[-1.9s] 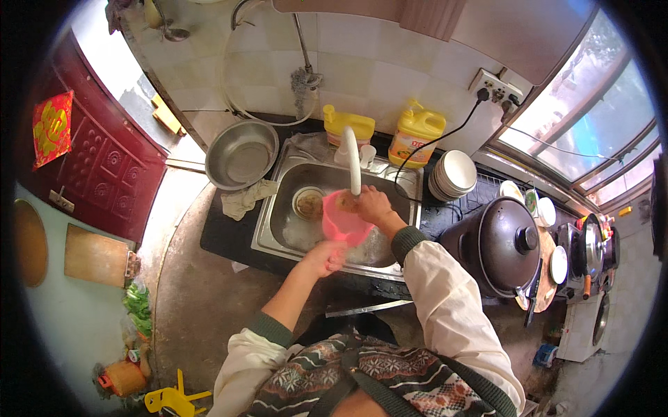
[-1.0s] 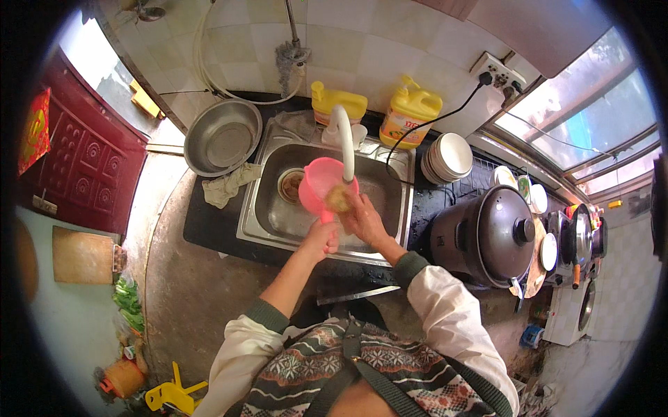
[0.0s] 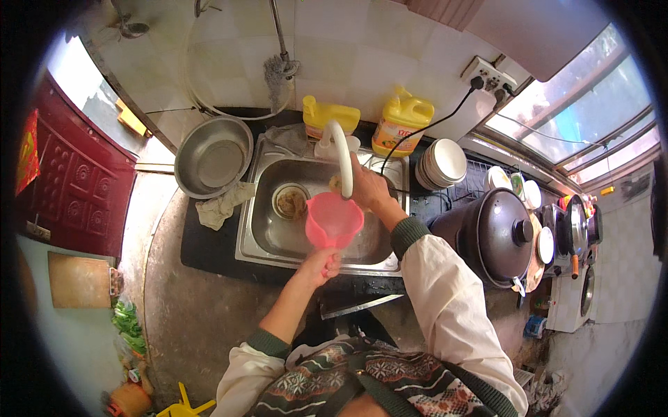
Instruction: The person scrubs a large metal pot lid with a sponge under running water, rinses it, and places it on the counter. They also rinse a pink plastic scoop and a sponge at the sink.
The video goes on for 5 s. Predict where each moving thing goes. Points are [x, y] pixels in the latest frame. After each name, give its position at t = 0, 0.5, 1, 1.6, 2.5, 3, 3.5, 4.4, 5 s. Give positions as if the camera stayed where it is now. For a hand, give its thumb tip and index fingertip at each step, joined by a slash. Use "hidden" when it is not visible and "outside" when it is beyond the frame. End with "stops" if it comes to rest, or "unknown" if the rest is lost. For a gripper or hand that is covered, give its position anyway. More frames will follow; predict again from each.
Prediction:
pink plastic scoop: [334, 220] [343, 231] [455, 334] [525, 358] [579, 318] [597, 288] [593, 286] [590, 267] [583, 280]
tan loofah sponge: [336, 185] [360, 242] [462, 344] [518, 380] [556, 363] [584, 310] [576, 292] [585, 274] [573, 308]
left hand: [338, 250]/[333, 254] [329, 280]/[331, 276] [419, 359]/[422, 354] [511, 362]/[510, 364] [573, 322]/[572, 322] [590, 295]/[590, 293] [589, 289]/[590, 286] [589, 283]/[588, 279] [580, 289]/[581, 284]
right hand: [344, 194]/[355, 154] [367, 241]/[371, 221] [467, 346]/[467, 335] [518, 386]/[517, 381] [558, 365]/[556, 363] [585, 312]/[584, 311] [580, 291]/[577, 292] [583, 279]/[584, 277] [572, 309]/[573, 306]

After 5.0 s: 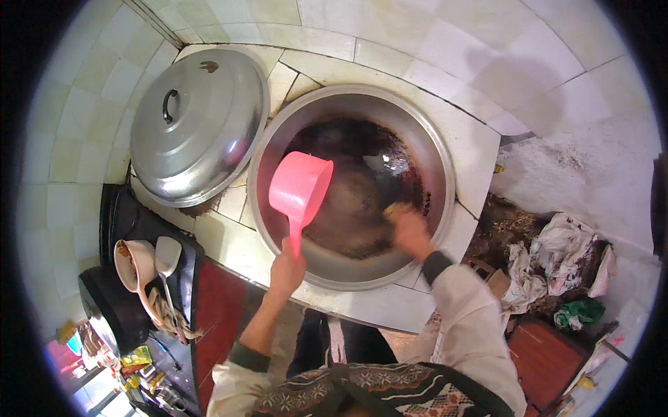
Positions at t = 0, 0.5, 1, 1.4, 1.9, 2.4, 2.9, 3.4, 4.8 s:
pink plastic scoop: [301, 188] [359, 199] [262, 270] [259, 317] [267, 327] [268, 338] [271, 320] [267, 311] outside
tan loofah sponge: [397, 213] [421, 197] [326, 238] [344, 180] [253, 330] [266, 314] [400, 234] [400, 145] outside
left hand: [299, 259]/[288, 240] [348, 253]/[342, 237] [279, 345]/[276, 327] [280, 366]/[279, 356] [294, 360]/[294, 350] [292, 368]/[292, 359] [289, 362]/[291, 351] [286, 355]/[287, 344] outside
right hand: [397, 220]/[391, 208] [422, 204]/[434, 182] [337, 237]/[335, 227] [359, 194]/[351, 173] [266, 336]/[252, 314] [270, 319]/[260, 300] [398, 229]/[397, 219] [396, 161]/[401, 143] outside

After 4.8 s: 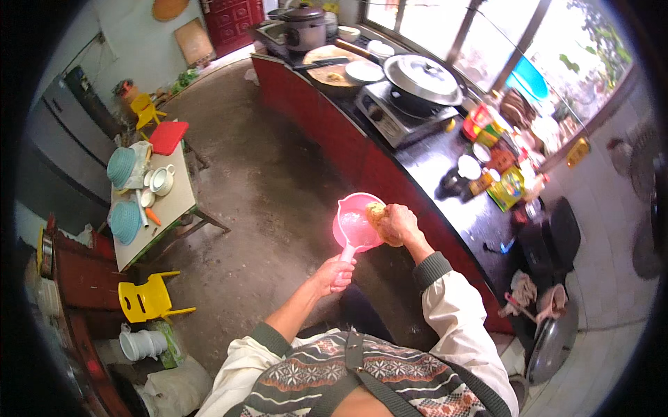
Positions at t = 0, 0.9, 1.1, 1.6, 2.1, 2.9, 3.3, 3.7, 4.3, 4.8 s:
pink plastic scoop: [358, 222] [228, 110] [220, 77] [244, 28] [280, 19] [269, 83] [251, 139] [293, 232] [416, 395] outside
tan loofah sponge: [382, 222] [237, 103] [239, 75] [265, 44] [268, 51] [262, 94] [246, 163] [285, 257] [416, 396] outside
left hand: [352, 267]/[354, 262] [236, 136]/[239, 135] [224, 101]/[226, 100] [242, 47]/[242, 46] [261, 37]/[264, 30] [246, 79]/[250, 81] [238, 125]/[242, 128] [271, 201]/[275, 204] [382, 361]/[381, 359] [483, 380]/[480, 383]
right hand: [382, 222]/[385, 218] [240, 102]/[240, 97] [243, 71]/[245, 71] [270, 43]/[272, 43] [271, 53]/[279, 55] [264, 105]/[263, 108] [247, 174]/[248, 181] [279, 268]/[281, 276] [382, 376]/[379, 370] [448, 411]/[445, 411]

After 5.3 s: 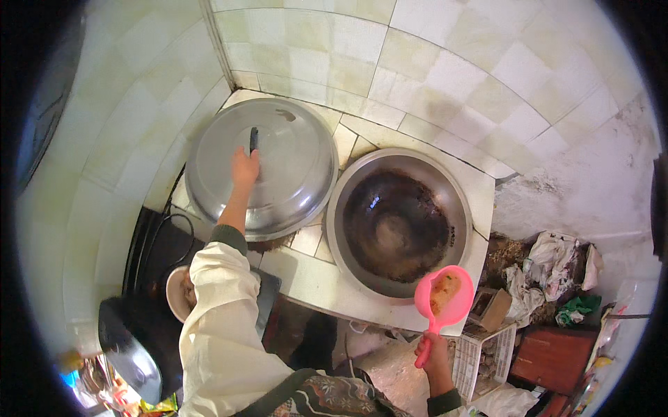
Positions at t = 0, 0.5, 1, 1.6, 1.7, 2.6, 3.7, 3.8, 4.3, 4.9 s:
pink plastic scoop: [444, 296] [444, 274] [480, 276] [461, 303] stops
tan loofah sponge: [444, 293] [443, 270] [480, 271] [461, 301] [458, 303] [461, 308] stops
large metal pot lid: [261, 167] [267, 165] [304, 156] [382, 189] [406, 199] [393, 197] [451, 186] [447, 180] [428, 185] [363, 330]
left hand: [252, 151]/[246, 152] [255, 140]/[250, 147] [288, 139]/[281, 152] [350, 154]/[345, 168] [370, 153]/[365, 170] [394, 164]/[404, 187] [445, 191]/[429, 192] [446, 194]/[431, 199] [442, 214]/[424, 220] outside
right hand: [426, 334]/[426, 336] [422, 313]/[422, 314] [448, 305]/[448, 306] [434, 327]/[433, 328] [432, 327]/[431, 329] [383, 344]/[385, 303] [477, 222]/[502, 188] [483, 204]/[511, 172] [488, 230]/[513, 209] [462, 254]/[470, 229]

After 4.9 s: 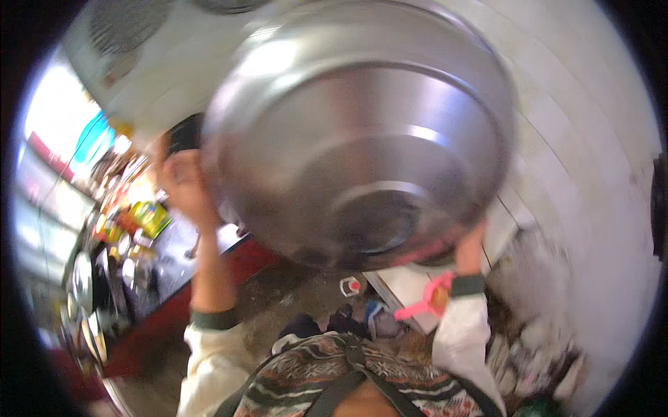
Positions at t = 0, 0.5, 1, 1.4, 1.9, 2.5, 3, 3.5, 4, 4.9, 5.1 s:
tan loofah sponge: [440, 297] [440, 297] [440, 290] [435, 262] [190, 334] [144, 389] [110, 411] [83, 381] [79, 357] hidden hidden
large metal pot lid: [358, 141] [217, 274] [216, 346] [198, 388] outside outside hidden hidden [90, 385] [92, 378] [91, 378]
left hand: [196, 169]/[180, 155] [114, 317]/[124, 309] [177, 364]/[181, 376] [173, 411]/outside outside unknown
right hand: [448, 212]/[461, 199] [375, 259]/[374, 257] [434, 286]/[434, 284] [441, 261]/[436, 250] [199, 312]/[191, 310] [141, 376]/[141, 381] [107, 406]/[109, 409] [83, 377]/[81, 376] [78, 353]/[79, 355] [60, 340]/[61, 340] [55, 310]/[56, 306]

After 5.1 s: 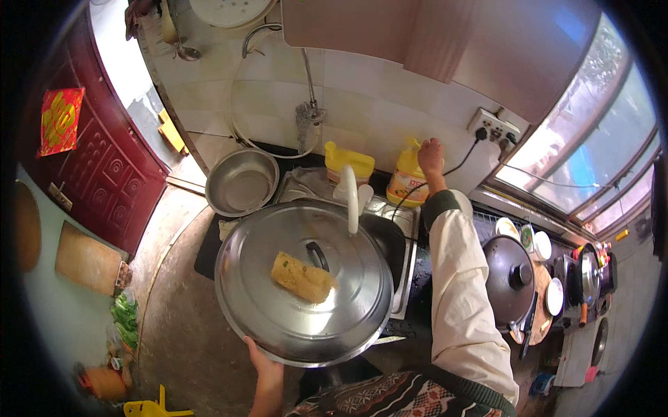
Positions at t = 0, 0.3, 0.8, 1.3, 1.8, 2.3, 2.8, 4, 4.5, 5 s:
tan loofah sponge: [304, 277] [304, 277] [304, 277] [277, 263] [375, 249] [334, 246] [332, 249] [312, 295] [309, 320] [294, 313]
right hand: [421, 141]/[426, 142] [407, 138]/[408, 152] [433, 145]/[430, 156] [290, 285]/[278, 264] [384, 243]/[379, 234] [340, 257]/[337, 233] [343, 263]/[340, 246] [325, 313]/[312, 294] [320, 342]/[309, 331] [304, 333]/[295, 317]

